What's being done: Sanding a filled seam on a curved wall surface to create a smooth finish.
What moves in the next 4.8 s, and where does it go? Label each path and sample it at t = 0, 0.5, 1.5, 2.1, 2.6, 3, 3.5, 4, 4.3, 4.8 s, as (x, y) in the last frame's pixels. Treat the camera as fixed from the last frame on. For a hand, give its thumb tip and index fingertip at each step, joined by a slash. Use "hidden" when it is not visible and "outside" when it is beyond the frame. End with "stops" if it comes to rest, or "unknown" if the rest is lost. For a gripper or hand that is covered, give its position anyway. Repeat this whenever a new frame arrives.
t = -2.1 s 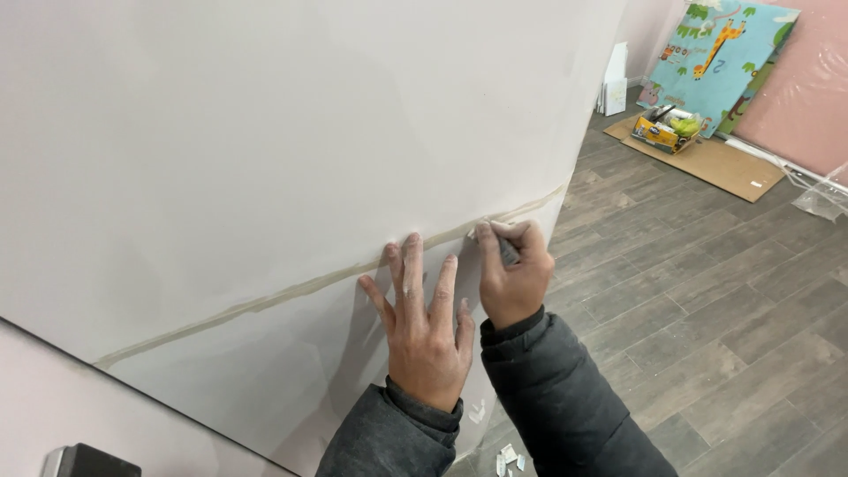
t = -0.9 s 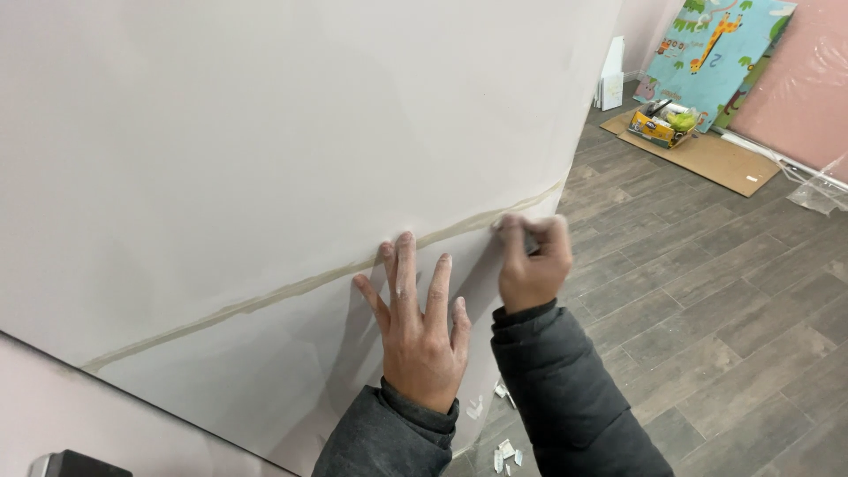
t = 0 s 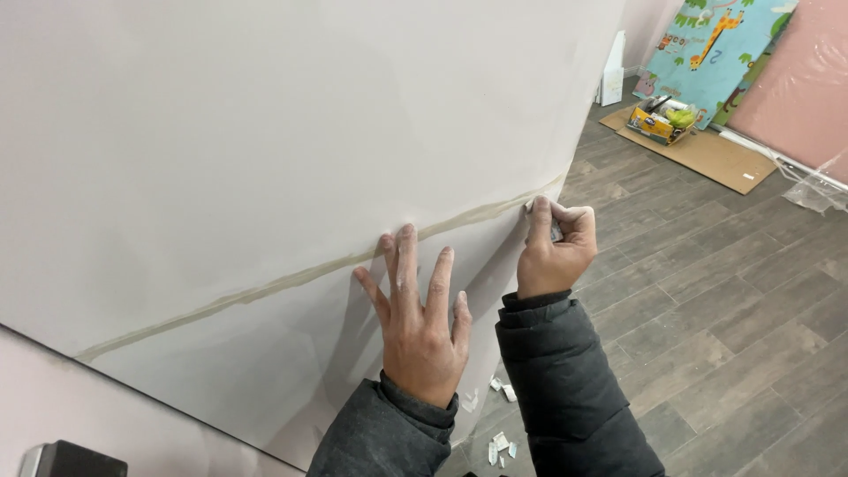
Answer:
small folded piece of sandpaper: (535, 207) (526, 212) (475, 232) (507, 221) (487, 233) (497, 279) (475, 295) (506, 314) (502, 315) (493, 321)
left hand: (452, 291)/(450, 252) (453, 292)/(451, 254) (456, 290)/(453, 254) (461, 292)/(457, 255) (461, 291)/(458, 258) (484, 305)/(465, 273) (461, 294)/(473, 298) (494, 322)/(493, 309) (494, 321)/(485, 304) (482, 316)/(483, 307)
right hand: (545, 199)/(547, 216) (533, 201)/(539, 222) (481, 224)/(492, 251) (513, 211)/(525, 239) (494, 225)/(506, 249) (510, 269)/(514, 273) (486, 307)/(485, 291) (513, 306)/(512, 298) (511, 313)/(510, 298) (505, 324)/(498, 312)

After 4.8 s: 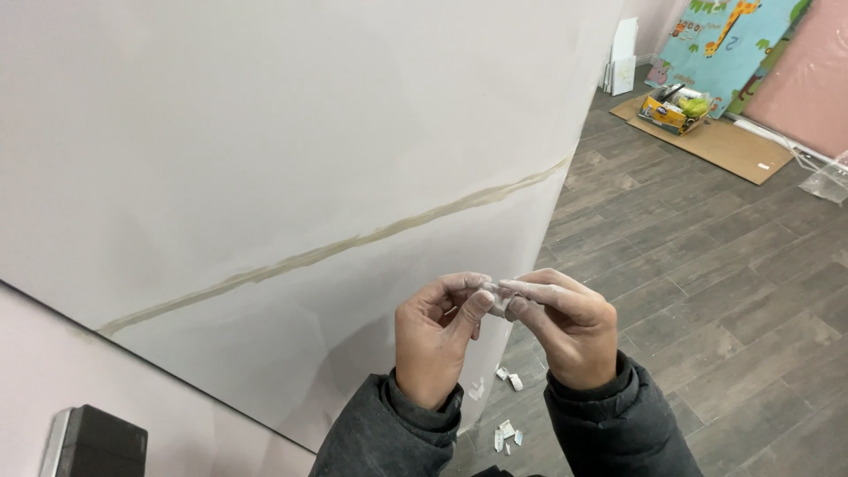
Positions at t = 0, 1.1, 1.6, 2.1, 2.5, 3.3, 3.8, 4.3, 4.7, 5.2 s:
small folded piece of sandpaper: (498, 298) (498, 292) (532, 228) (537, 184) (545, 184) (546, 179) (557, 174) (556, 176) (526, 199) (527, 195)
left hand: (488, 294)/(489, 285) (486, 289)/(484, 296) (479, 285)/(474, 277) (454, 271)/(455, 269) (456, 273)/(450, 259) (461, 277)/(449, 231) (463, 277)/(450, 236) (463, 277)/(451, 243) (460, 281)/(451, 247) (461, 280)/(453, 250)
right hand: (509, 301)/(503, 290) (500, 300)/(491, 296) (538, 222)/(526, 239) (542, 176)/(533, 199) (548, 179)/(538, 195) (551, 170)/(560, 181) (554, 167)/(569, 180) (549, 173)/(573, 172) (515, 194)/(533, 191) (516, 189)/(540, 207)

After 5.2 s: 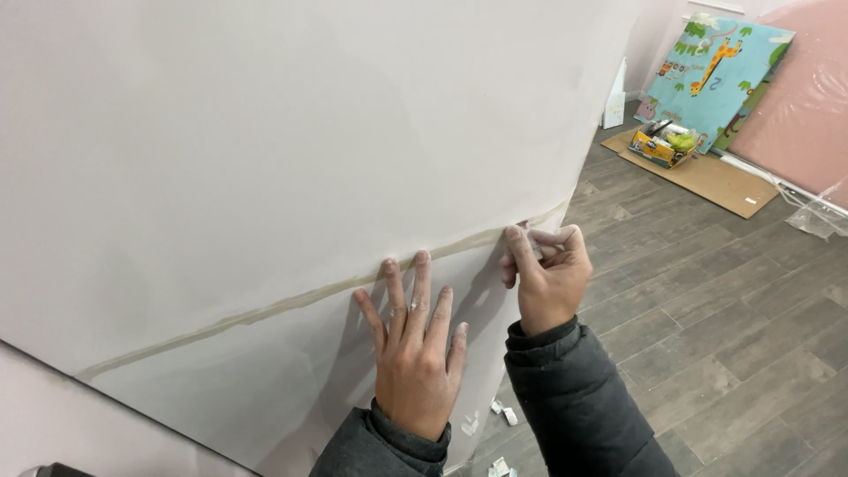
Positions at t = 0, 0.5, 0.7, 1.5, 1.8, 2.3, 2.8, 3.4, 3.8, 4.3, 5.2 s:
small folded piece of sandpaper: (525, 235) (526, 232) (553, 214) (543, 225) (530, 228) (552, 220) (544, 224) (538, 221) (514, 235) (511, 238) (540, 328)
left hand: (458, 321)/(449, 290) (460, 322)/(451, 292) (460, 322)/(450, 293) (460, 323)/(450, 296) (460, 321)/(450, 294) (466, 325)/(455, 298) (465, 323)/(455, 295) (465, 322)/(455, 295) (468, 323)/(455, 295) (466, 323)/(455, 296) (524, 351)/(511, 316)
right hand: (513, 229)/(537, 247) (517, 225)/(539, 248) (548, 210)/(568, 232) (540, 223)/(556, 244) (526, 227)/(544, 246) (552, 216)/(567, 239) (541, 221)/(556, 238) (537, 218)/(551, 241) (510, 235)/(532, 256) (510, 237)/(531, 257) (549, 332)/(550, 307)

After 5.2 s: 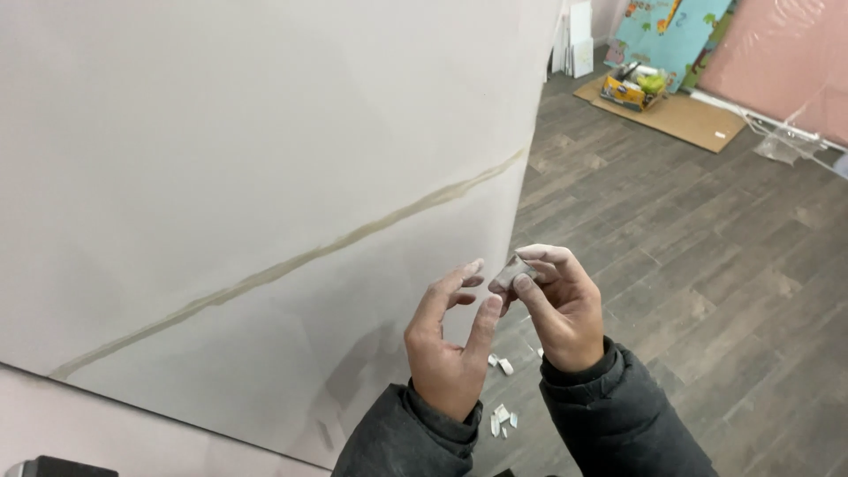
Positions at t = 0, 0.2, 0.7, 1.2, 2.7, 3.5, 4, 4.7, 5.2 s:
small folded piece of sandpaper: (510, 276) (548, 308) (602, 360) (637, 308) (502, 210) (509, 192) (514, 175) (517, 165) (513, 168)
left hand: (493, 297)/(479, 266) (535, 320)/(541, 310) (591, 354)/(595, 349) (633, 315)/(623, 307) (498, 215)/(495, 217) (476, 235)/(474, 235) stops
right hand: (519, 278)/(518, 255) (558, 311)/(553, 293) (618, 383)/(620, 363) (656, 307)/(647, 297) (507, 217)/(499, 229) (508, 191)/(514, 208) (522, 167)/(522, 198) (521, 160)/(514, 182) (516, 165)/(516, 191)

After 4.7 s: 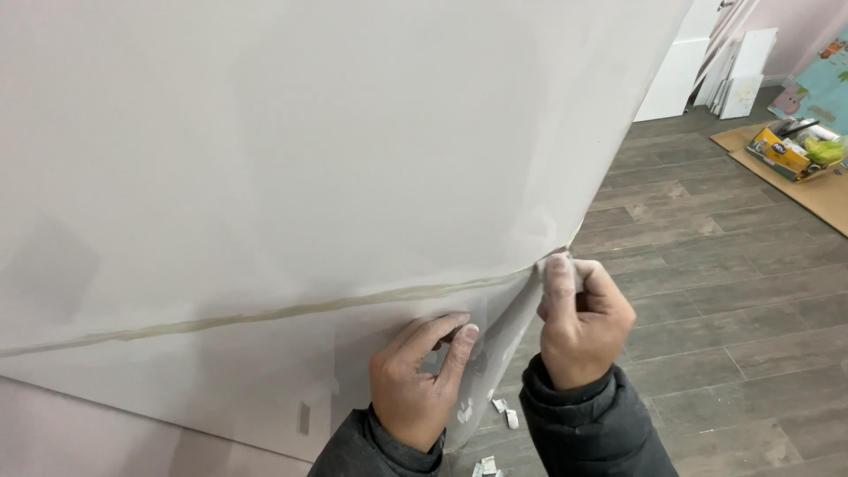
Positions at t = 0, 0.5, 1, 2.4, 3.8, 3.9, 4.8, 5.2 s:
small folded piece of sandpaper: (555, 264) (548, 267) (517, 283) (499, 289) (506, 284) (537, 265) (531, 271) (517, 283)
right hand: (560, 260)/(545, 281) (551, 265)/(542, 295) (518, 286)/(511, 301) (500, 290)/(507, 314) (506, 287)/(511, 310) (539, 263)/(534, 289) (535, 266)/(537, 305) (521, 283)/(516, 303)

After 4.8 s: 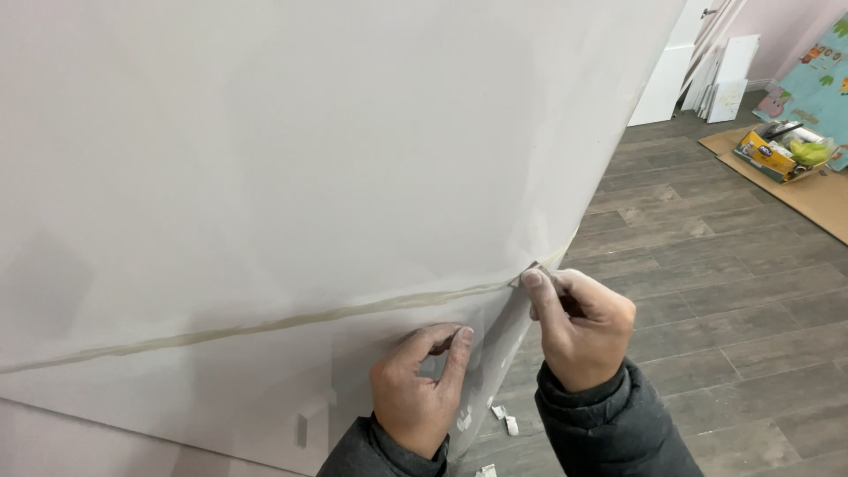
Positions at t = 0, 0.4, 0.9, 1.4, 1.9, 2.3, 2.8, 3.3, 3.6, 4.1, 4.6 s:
small folded piece of sandpaper: (527, 276) (514, 288) (548, 269) (540, 272) (548, 267) (518, 285) (512, 286) (535, 278) (525, 280) (519, 283) (507, 287)
left hand: (467, 335)/(464, 332) (464, 335)/(463, 336) (464, 336)/(461, 337) (463, 335)/(462, 337) (465, 335)/(462, 335) (463, 335)/(462, 335) (462, 333)/(462, 335) (465, 338)/(465, 335) (464, 343)/(461, 332) (435, 342)/(429, 332) (433, 338)/(431, 330)
right hand: (531, 271)/(534, 310) (517, 288)/(513, 308) (550, 267)/(539, 283) (545, 270)/(534, 289) (552, 263)/(540, 287) (521, 283)/(521, 324) (513, 286)/(504, 294) (535, 273)/(535, 314) (531, 271)/(537, 324) (524, 276)/(538, 333) (510, 280)/(529, 334)

